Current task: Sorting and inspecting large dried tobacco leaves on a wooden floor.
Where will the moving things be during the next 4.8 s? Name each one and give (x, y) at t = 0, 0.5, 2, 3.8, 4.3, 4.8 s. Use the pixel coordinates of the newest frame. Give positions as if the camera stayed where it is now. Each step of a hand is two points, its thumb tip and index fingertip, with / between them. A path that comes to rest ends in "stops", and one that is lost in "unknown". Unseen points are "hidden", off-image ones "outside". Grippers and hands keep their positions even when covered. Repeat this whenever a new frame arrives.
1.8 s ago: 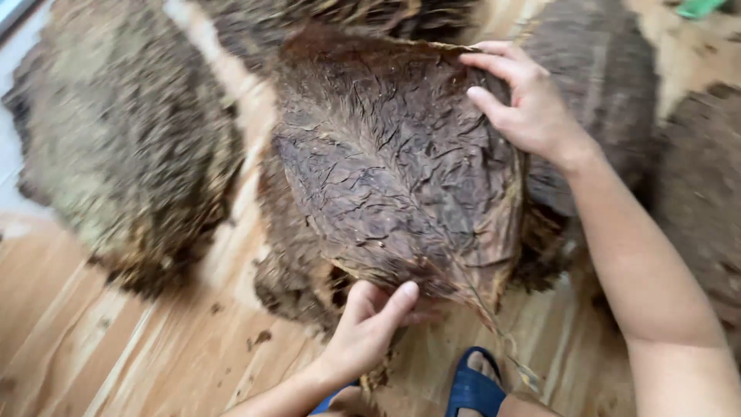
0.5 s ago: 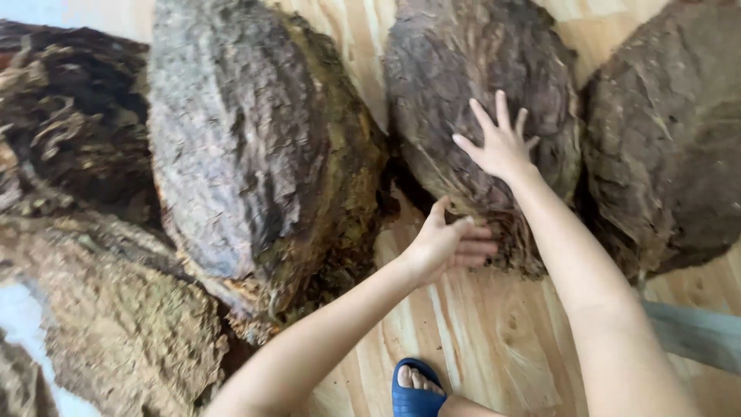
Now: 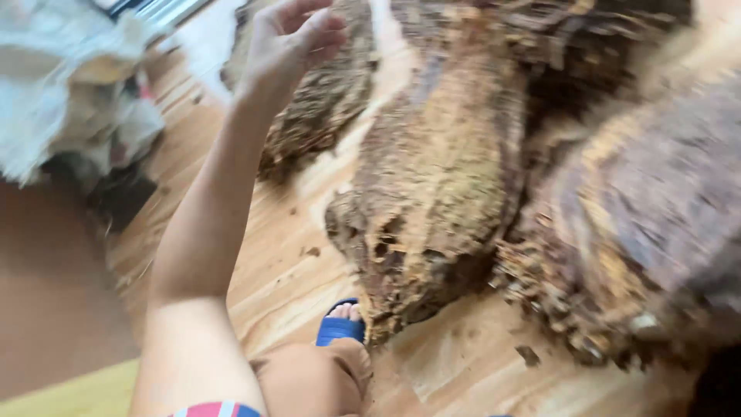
pale greenish tobacco leaf with holes: (322, 81) (277, 74) (461, 110) hidden hidden hidden
broad reddish-brown tobacco leaf: hidden hidden (193, 7) (294, 66) (293, 58) (279, 46)
left hand: (331, 29)/(334, 14) (223, 163)/(227, 166) (388, 228)/(419, 210) (258, 140)/(253, 137) (266, 120)/(257, 119) (252, 79)/(249, 51)

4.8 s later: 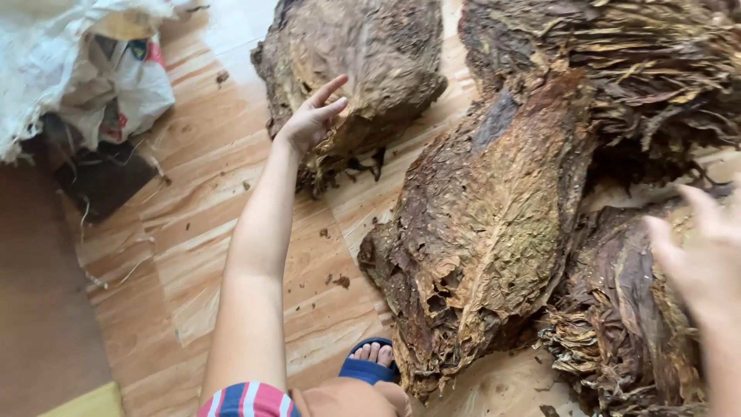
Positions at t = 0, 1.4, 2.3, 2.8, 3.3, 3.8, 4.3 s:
broad reddish-brown tobacco leaf: (365, 70) outside outside hidden hidden hidden hidden
pale yellow-tan tobacco leaf: hidden (382, 106) (382, 106) (382, 106) (346, 85) (378, 108) (480, 218)
left hand: (344, 105)/(343, 73) outside outside (386, 118)/(387, 98) (337, 150)/(326, 162) (394, 185)/(377, 180) (446, 294)/(438, 286)
right hand: (624, 208)/(653, 183) outside outside unknown

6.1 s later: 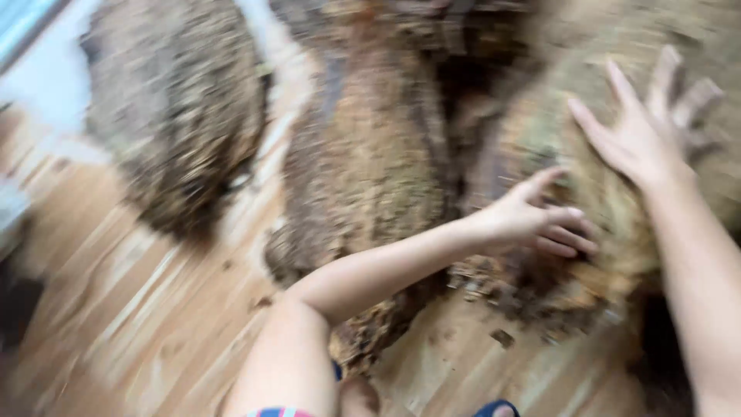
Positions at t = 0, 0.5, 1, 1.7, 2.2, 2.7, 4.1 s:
pale yellow-tan tobacco leaf: (619, 162) (564, 190) stops
speckled brown tobacco leaf with ragged edges: (179, 104) (198, 104) (180, 92) (296, 189) (354, 186) (347, 180) hidden
golden-tan tobacco leaf: hidden hidden hidden (94, 122) (94, 122) (119, 131) (225, 222)
left hand: (566, 212)/(571, 175) (159, 180)/(152, 175) (126, 130)/(146, 133) (285, 290)/(295, 281) (336, 323)/(328, 296) (169, 206)/(170, 202) (284, 300)/(288, 278)

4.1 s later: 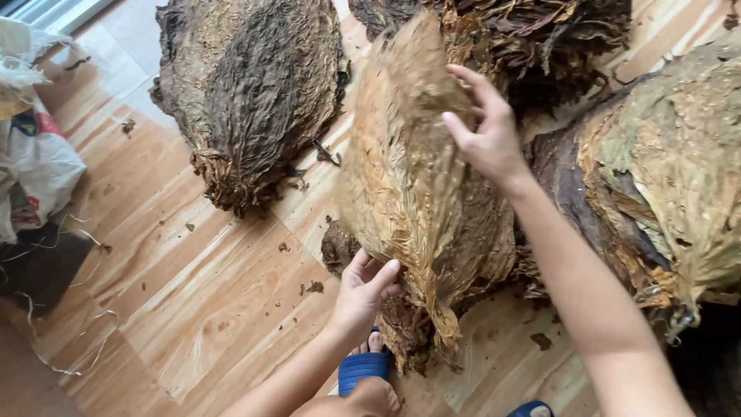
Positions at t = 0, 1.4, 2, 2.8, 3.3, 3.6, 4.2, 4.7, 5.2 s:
golden-tan tobacco leaf: (405, 168) (412, 138) (412, 138) (412, 138) (412, 138) (412, 138) hidden hidden hidden
small dark gray-brown tobacco leaf: (257, 98) (248, 83) (380, 192) (404, 189) (404, 189) hidden hidden hidden hidden
torn orange-brown tobacco leaf: (203, 75) (203, 75) (203, 75) (249, 106) (256, 83) (330, 155) (390, 176) (423, 153) (423, 153)
gray-olive tobacco leaf with thick midrib: hidden hidden hidden hidden hidden (206, 108) (206, 108) (215, 114) (224, 110)
left hand: (394, 265)/(392, 246) (277, 144)/(274, 152) (395, 265)/(375, 246) (259, 172)/(253, 173) (265, 137)/(267, 134) (346, 236)/(365, 235) (405, 303)/(394, 279) (229, 184)/(227, 181) (248, 183)/(236, 179)
right hand: (446, 120)/(448, 65) (382, 203)/(384, 174) (409, 179)/(397, 149) (397, 265)/(384, 243) (381, 247)/(377, 229) (406, 123)/(379, 128) (431, 199)/(442, 155) (387, 230)/(379, 205) (386, 231)/(378, 206)

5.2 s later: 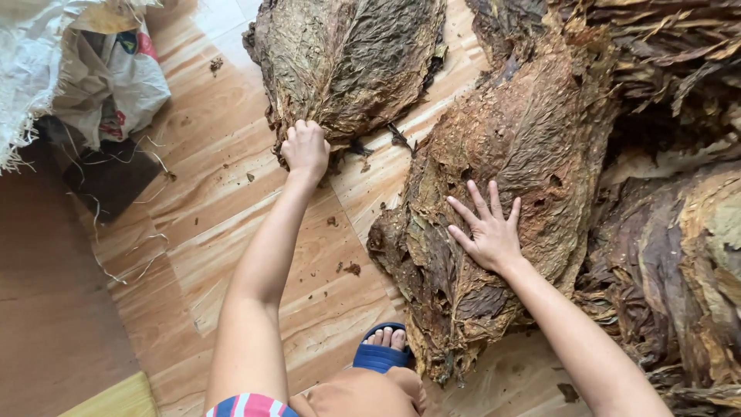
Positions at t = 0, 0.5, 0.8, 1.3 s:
gray-olive tobacco leaf with thick midrib: (347, 60) (364, 40) (451, 119) (585, 179)
left hand: (323, 140)/(313, 133) (348, 98)/(338, 91) (421, 201)/(423, 192) (464, 316)/(463, 293)
right hand: (450, 228)/(449, 200) (446, 218)/(450, 196) (496, 140)/(453, 152) (581, 192)/(621, 152)

